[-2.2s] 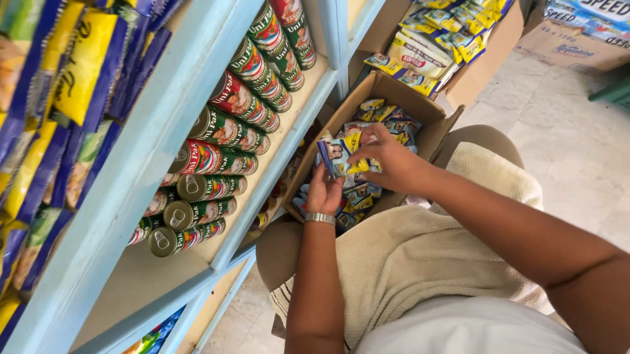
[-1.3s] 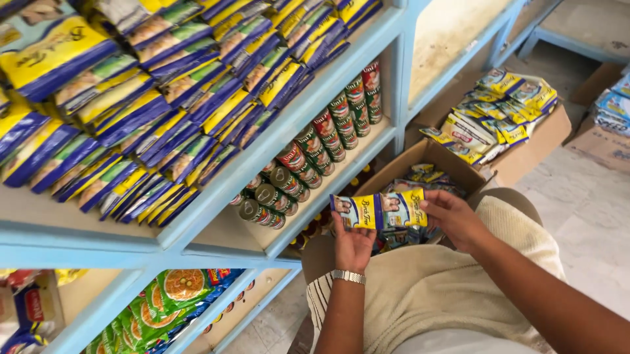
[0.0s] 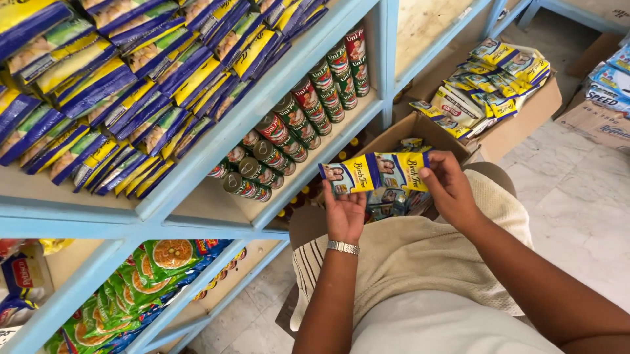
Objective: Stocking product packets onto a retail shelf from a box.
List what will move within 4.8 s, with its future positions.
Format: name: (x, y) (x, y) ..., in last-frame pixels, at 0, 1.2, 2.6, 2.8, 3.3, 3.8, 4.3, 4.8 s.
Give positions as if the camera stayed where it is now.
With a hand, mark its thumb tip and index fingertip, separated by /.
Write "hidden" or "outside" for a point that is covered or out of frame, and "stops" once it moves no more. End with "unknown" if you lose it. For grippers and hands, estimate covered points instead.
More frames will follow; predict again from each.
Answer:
yellow and blue Birch Tree twin sachet: (374, 172) (392, 187) (389, 199) (387, 194) (388, 192) (323, 93) outside outside
left hand: (322, 186)/(337, 176) (371, 189)/(376, 183) (378, 204)/(378, 193) (381, 205)/(375, 189) (378, 208)/(369, 179) (318, 150)/(314, 122) outside outside
right hand: (425, 170)/(426, 163) (410, 180)/(410, 160) (403, 200)/(392, 183) (409, 197)/(399, 182) (411, 190)/(401, 172) (378, 119)/(358, 101) outside outside

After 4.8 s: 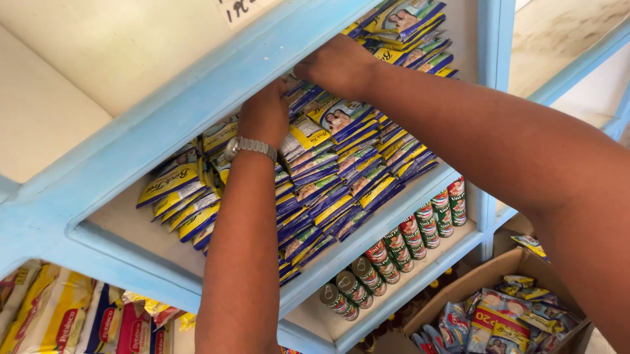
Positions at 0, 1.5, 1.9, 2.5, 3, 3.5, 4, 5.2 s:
yellow and blue Birch Tree twin sachet: hidden hidden hidden hidden hidden hidden (452, 250) (443, 272)
left hand: (283, 95)/(284, 88) (324, 84)/(317, 70) (431, 207)/(439, 192) (439, 259)/(440, 253) (451, 249)/(454, 245) (452, 248)/(454, 244) (440, 251)/(454, 261) (409, 269)/(417, 272)

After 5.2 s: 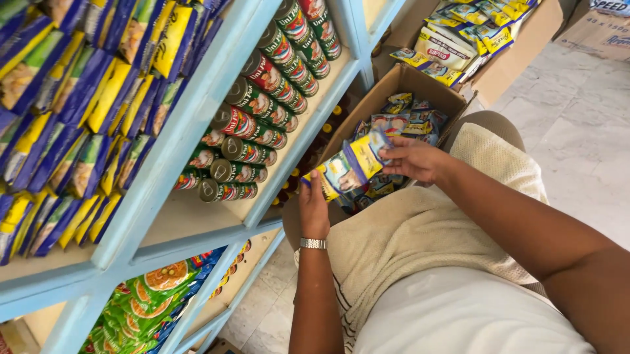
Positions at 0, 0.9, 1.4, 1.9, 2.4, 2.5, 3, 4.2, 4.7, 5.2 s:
yellow and blue Birch Tree twin sachet: (349, 165) (382, 165) (393, 167) (386, 168) (374, 193) (372, 200) (384, 183) (392, 203) (385, 212) (347, 192)
left hand: (313, 174)/(324, 173) (344, 189)/(345, 184) (340, 187)/(347, 177) (340, 194)/(347, 181) (339, 195)/(352, 181) (343, 194)/(358, 180) (348, 190)/(367, 182) (382, 217)/(366, 193) (374, 218)/(371, 209) (330, 221)/(328, 204)
right hand: (382, 151)/(376, 147) (413, 142)/(417, 144) (432, 139)/(432, 140) (428, 138)/(424, 140) (396, 188)/(386, 174) (390, 196)/(378, 180) (397, 182)/(398, 169) (410, 196)/(406, 195) (406, 214)/(395, 200) (386, 190)/(376, 180)

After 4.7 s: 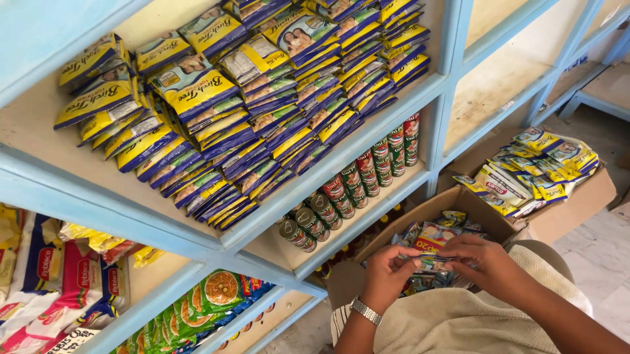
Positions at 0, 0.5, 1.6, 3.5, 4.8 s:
yellow and blue Birch Tree twin sachet: (430, 260) (416, 218) (224, 21) hidden hidden
left hand: (420, 262)/(418, 254) (401, 234)/(404, 220) (209, 42)/(216, 35) (392, 166)/(362, 115) (421, 220)/(418, 210)
right hand: (448, 267)/(440, 253) (446, 228)/(439, 218) (260, 19)/(247, 13) (416, 173)/(382, 106) (509, 165)/(527, 154)

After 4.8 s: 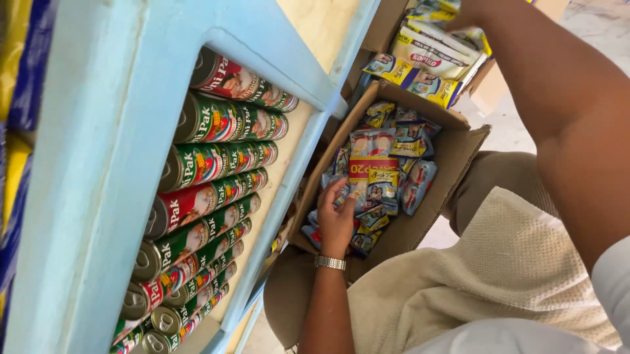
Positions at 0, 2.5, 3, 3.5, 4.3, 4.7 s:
bunch of yellow and blue sachets: (463, 25) (385, 170) stops
bunch of yellow and blue Birch Tree sachets: hidden (477, 8) (464, 20) (452, 31) (415, 208) (415, 208)
yellow and blue Birch Tree twin sachet: hidden hidden hidden hidden (397, 218) (399, 233)
left hand: (353, 196)/(345, 180) (371, 192)/(363, 176) (372, 196)/(365, 180) (370, 191)/(363, 177) (386, 221)/(373, 192) (388, 236)/(378, 215)
right hand: (443, 39)/(464, 8) (434, 24)/(444, 7) unknown

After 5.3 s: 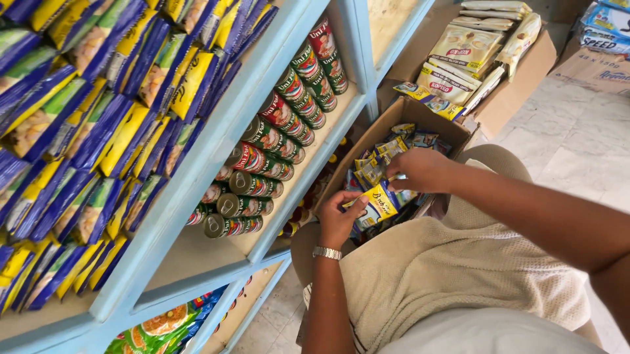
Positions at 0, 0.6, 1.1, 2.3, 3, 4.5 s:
yellow and blue Birch Tree twin sachet: (382, 202) (389, 204) (394, 204) (397, 217) (403, 219) (395, 194)
left hand: (365, 199)/(363, 195) (343, 208)/(349, 206) (362, 222)/(359, 213) (386, 224)/(374, 204) (383, 221)/(381, 208) (374, 219)/(367, 196)
right hand: (393, 191)/(390, 180) (418, 180)/(412, 172) (432, 175)/(426, 178) (420, 194)/(406, 199) (420, 200)/(416, 204) (432, 200)/(423, 188)

